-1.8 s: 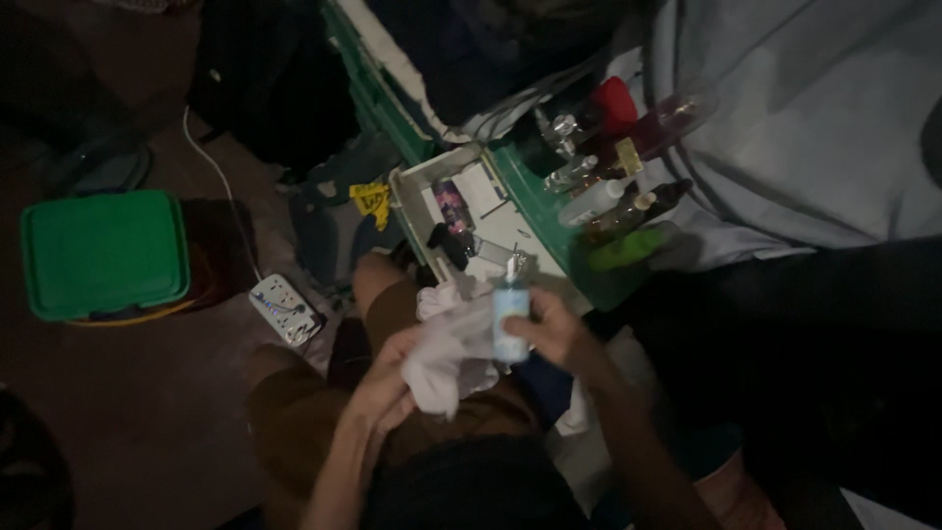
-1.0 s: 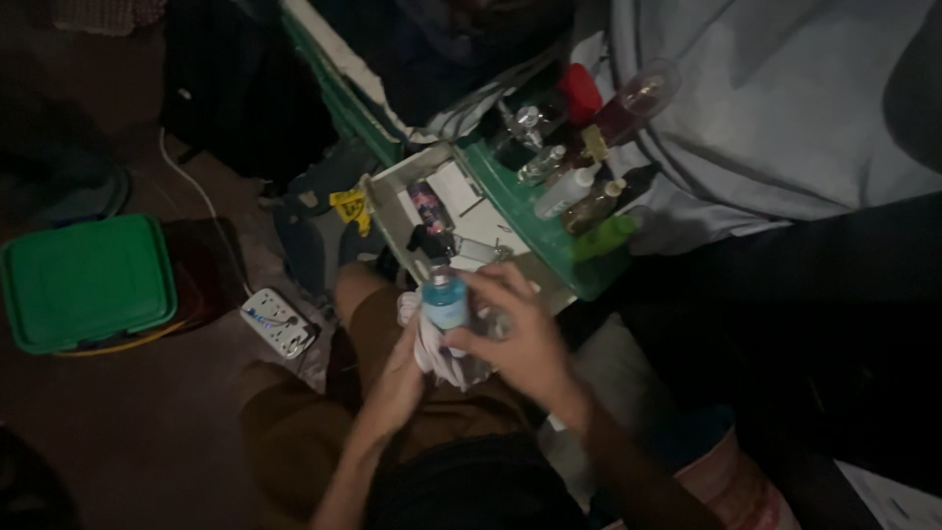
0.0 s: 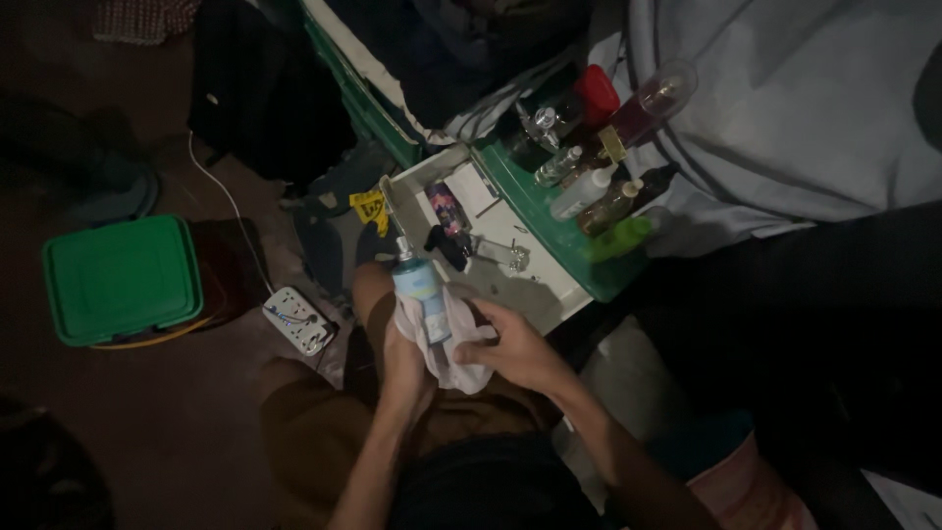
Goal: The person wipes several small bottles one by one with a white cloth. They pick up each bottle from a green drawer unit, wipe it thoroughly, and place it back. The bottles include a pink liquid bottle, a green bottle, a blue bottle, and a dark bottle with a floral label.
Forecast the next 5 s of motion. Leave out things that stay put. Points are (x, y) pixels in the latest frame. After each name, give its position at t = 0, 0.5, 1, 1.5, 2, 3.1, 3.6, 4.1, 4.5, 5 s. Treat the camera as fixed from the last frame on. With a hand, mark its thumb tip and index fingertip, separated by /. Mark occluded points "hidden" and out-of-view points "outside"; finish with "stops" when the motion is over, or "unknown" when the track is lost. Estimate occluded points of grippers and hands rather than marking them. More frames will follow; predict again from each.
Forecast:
light blue spray bottle: (421, 291) (401, 289) (449, 303) (458, 301) (434, 299) (368, 301) (378, 298) (387, 300) (391, 301) (396, 296)
white cloth: (450, 342) (452, 333) (469, 347) (476, 348) (458, 337) (412, 332) (417, 317) (424, 321) (435, 316) (445, 316)
small clear glass spray bottle: (558, 166) (558, 166) (558, 166) (558, 166) (557, 168) (484, 351) (472, 336) (480, 333) (481, 349) (522, 246)
left hand: (418, 306)/(436, 296) (395, 301)/(418, 292) (431, 312)/(451, 305) (438, 318)/(454, 300) (410, 321)/(441, 305) (347, 314)/(388, 291) (350, 309)/(403, 277) (351, 309)/(415, 277) (351, 308)/(428, 281) (369, 301)/(410, 288)
right hand: (449, 354)/(446, 308) (491, 328)/(491, 321) (504, 325)/(497, 316) (582, 220)/(608, 184) (563, 171)/(567, 148) (471, 351)/(454, 279) (452, 341)/(450, 300) (459, 346)/(458, 303) (457, 357)/(458, 317) (498, 252)/(515, 195)

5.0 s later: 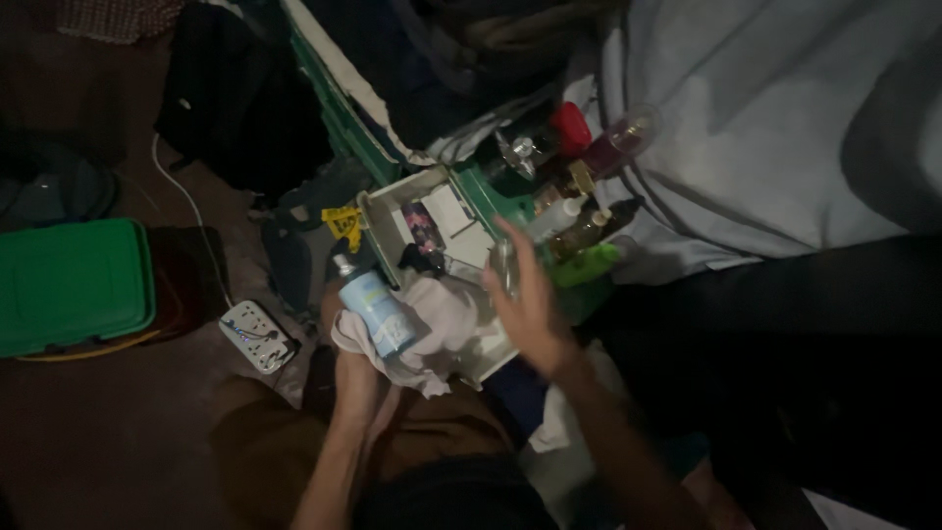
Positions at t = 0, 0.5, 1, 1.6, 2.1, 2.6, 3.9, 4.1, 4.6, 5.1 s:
light blue spray bottle: (375, 311) (370, 316) (381, 311) (391, 304) (380, 311) (376, 316) (500, 252) (473, 278) (574, 353) (457, 333)
white cloth: (424, 333) (418, 333) (423, 330) (416, 320) (398, 319) (390, 313) (353, 320) (354, 325) (358, 329) (368, 328)
small clear glass spray bottle: (505, 265) (511, 205) (510, 207) (522, 200) stops
left hand: (348, 314)/(390, 303) (371, 332)/(387, 317) (375, 326)/(384, 304) (394, 316)/(401, 298) (392, 311)/(352, 255) (384, 311)/(321, 259) (307, 318)/(319, 275) (308, 319)/(320, 279) (316, 320)/(331, 281) (337, 321)/(347, 282)
right hand: (481, 270)/(499, 217) (509, 208)/(507, 177) (529, 209)/(524, 166) (412, 357)/(430, 308) (408, 366)/(423, 318) (410, 358)/(416, 314) (478, 322)/(459, 284) (492, 317)/(454, 285) (499, 349)/(508, 290) (519, 364)/(514, 304)

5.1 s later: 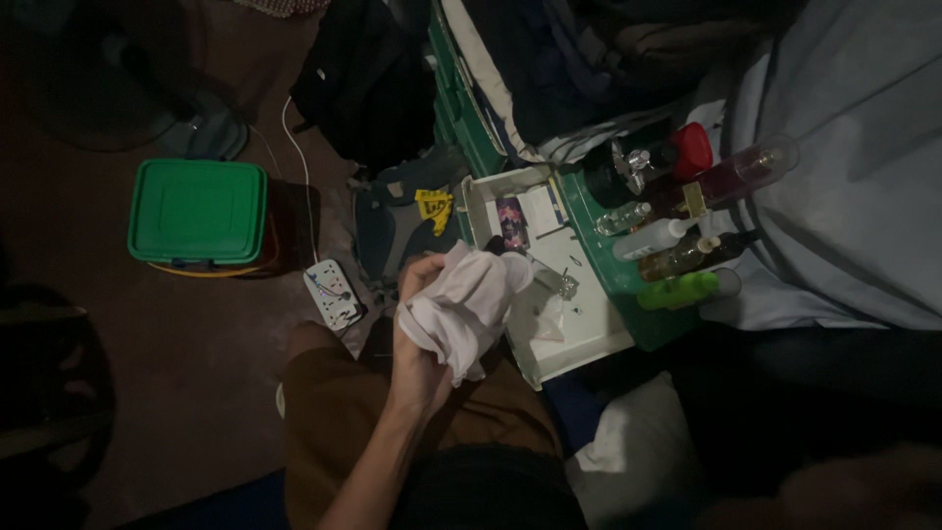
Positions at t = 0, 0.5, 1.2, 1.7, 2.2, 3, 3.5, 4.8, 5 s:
light blue spray bottle: (550, 331) (460, 297) (464, 342) (435, 324) (461, 283) (484, 297) hidden (479, 334) (480, 336)
white cloth: (462, 306) (488, 331) (452, 307) (440, 315) (467, 316) (490, 336) (465, 348) (492, 332) (500, 334)
left hand: (438, 292)/(451, 259) (495, 303)/(459, 233) (452, 271)/(441, 245) (388, 250)/(413, 230) (482, 302)/(443, 252) (503, 326)/(493, 254) (483, 301)/(503, 305) (440, 321)/(468, 330) (450, 329)/(479, 339)
right hand: (611, 375)/(627, 314) (493, 364)/(535, 310) (455, 382)/(508, 321) (506, 340)/(489, 333) (484, 344)/(484, 309) (484, 368)/(488, 332) (486, 350)/(465, 348) (559, 293)/(518, 274) (566, 284)/(526, 272)

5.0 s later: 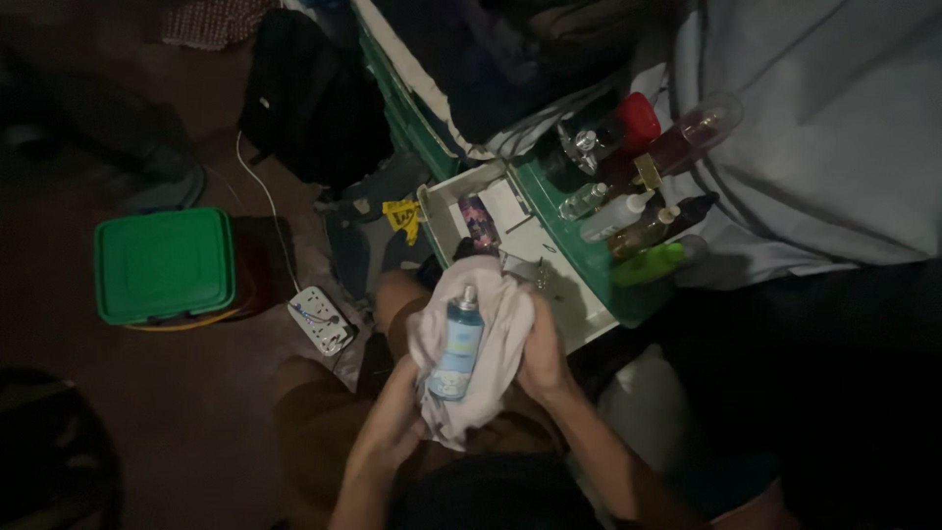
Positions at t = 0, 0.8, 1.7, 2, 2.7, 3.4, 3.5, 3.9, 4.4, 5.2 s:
light blue spray bottle: (458, 347) (470, 434) (444, 378) (453, 368) (448, 346) (590, 361) (676, 318) (797, 199) (682, 214) (645, 199)
white cloth: (477, 342) (465, 412) (413, 345) (422, 329) (445, 348) (519, 381) (538, 382) (485, 395) (445, 390) (474, 382)
left hand: (427, 346)/(460, 349) (466, 406)/(476, 376) (386, 331)/(414, 327) (379, 334)/(416, 315) (436, 356)/(448, 343) (513, 346)/(532, 358) (526, 350)/(541, 353) (486, 361)/(491, 365) (434, 360)/(437, 356) (451, 348)/(466, 345)
right hand: (530, 280)/(491, 275) (474, 346)/(480, 364) (454, 407)/(476, 373) (463, 388)/(477, 361) (464, 383)/(468, 347) (600, 361)/(603, 325) (684, 334)/(719, 293) (812, 196)/(830, 174) (689, 206)/(695, 196) (588, 260)/(597, 244)

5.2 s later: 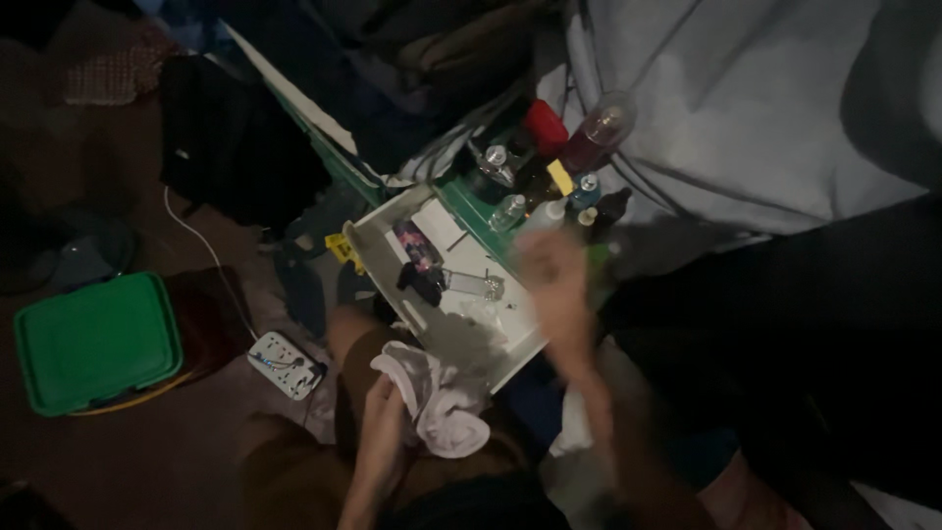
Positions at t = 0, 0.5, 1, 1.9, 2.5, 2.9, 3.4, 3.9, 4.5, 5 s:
white cloth: (434, 399) (406, 395) (403, 390) (411, 357) outside outside (417, 435) (410, 440) (396, 445) (400, 411)
dark spray bottle with floral label: (418, 247) (413, 238) (421, 253) (453, 270) (431, 308) (417, 333) (399, 362) (380, 373) (374, 383) (361, 349)
left hand: (404, 371)/(421, 363) (361, 393)/(381, 379) (359, 390)/(372, 368) (409, 354)/(410, 340) (349, 437)/(348, 401) (374, 446)/(362, 415) (370, 422)/(399, 396) (401, 435)/(397, 400) (400, 438)/(404, 425) (379, 388)/(375, 373)
right hand: (521, 259)/(525, 242) (415, 261)/(436, 250) (432, 261)/(443, 243) (478, 250)/(458, 208) (444, 499)/(440, 437) (446, 469)/(448, 390) (383, 398)/(372, 351) (379, 400)/(363, 378) (392, 393)/(378, 384) (412, 370)/(406, 359)

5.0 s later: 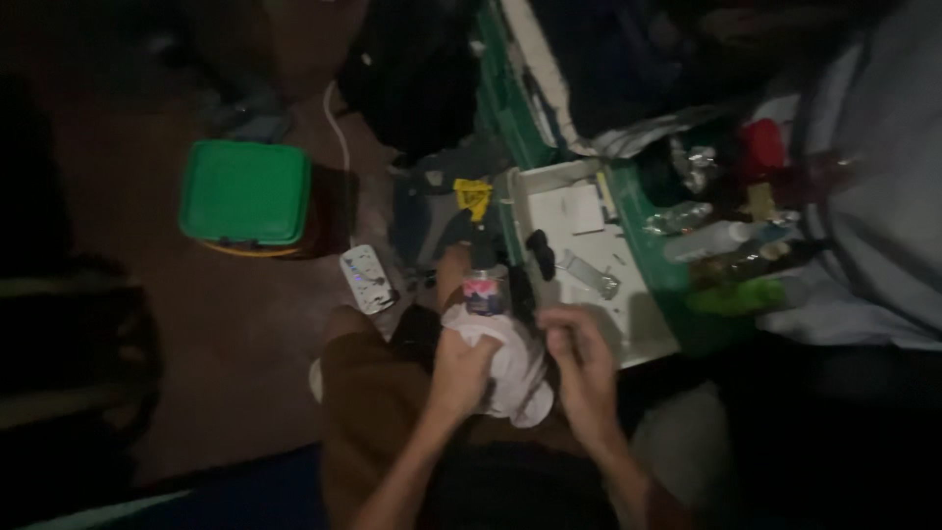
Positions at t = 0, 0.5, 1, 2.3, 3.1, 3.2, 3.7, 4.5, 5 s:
white cloth: (505, 364) (503, 338) (513, 336) (508, 369) (531, 358) (537, 352) (534, 321) (540, 316) (534, 312)
dark spray bottle with floral label: (484, 291) (481, 289) (470, 294) (503, 326) (507, 311) (519, 311) (519, 285) (538, 292) (496, 301)
left hand: (495, 334)/(495, 319) (502, 328)/(502, 313) (504, 359)/(509, 327) (467, 394)/(496, 344) (534, 362)/(522, 295) (539, 354)/(521, 298) (541, 327)/(525, 282) (555, 371)/(552, 305) (550, 350)/(535, 296)
right hand: (548, 332)/(542, 319) (531, 348)/(526, 319) (570, 355)/(571, 335) (546, 319)/(545, 322) (539, 331)/(540, 306) (561, 316)/(563, 294) (547, 358)/(576, 326) (577, 327)/(570, 293) (560, 333)/(543, 309)

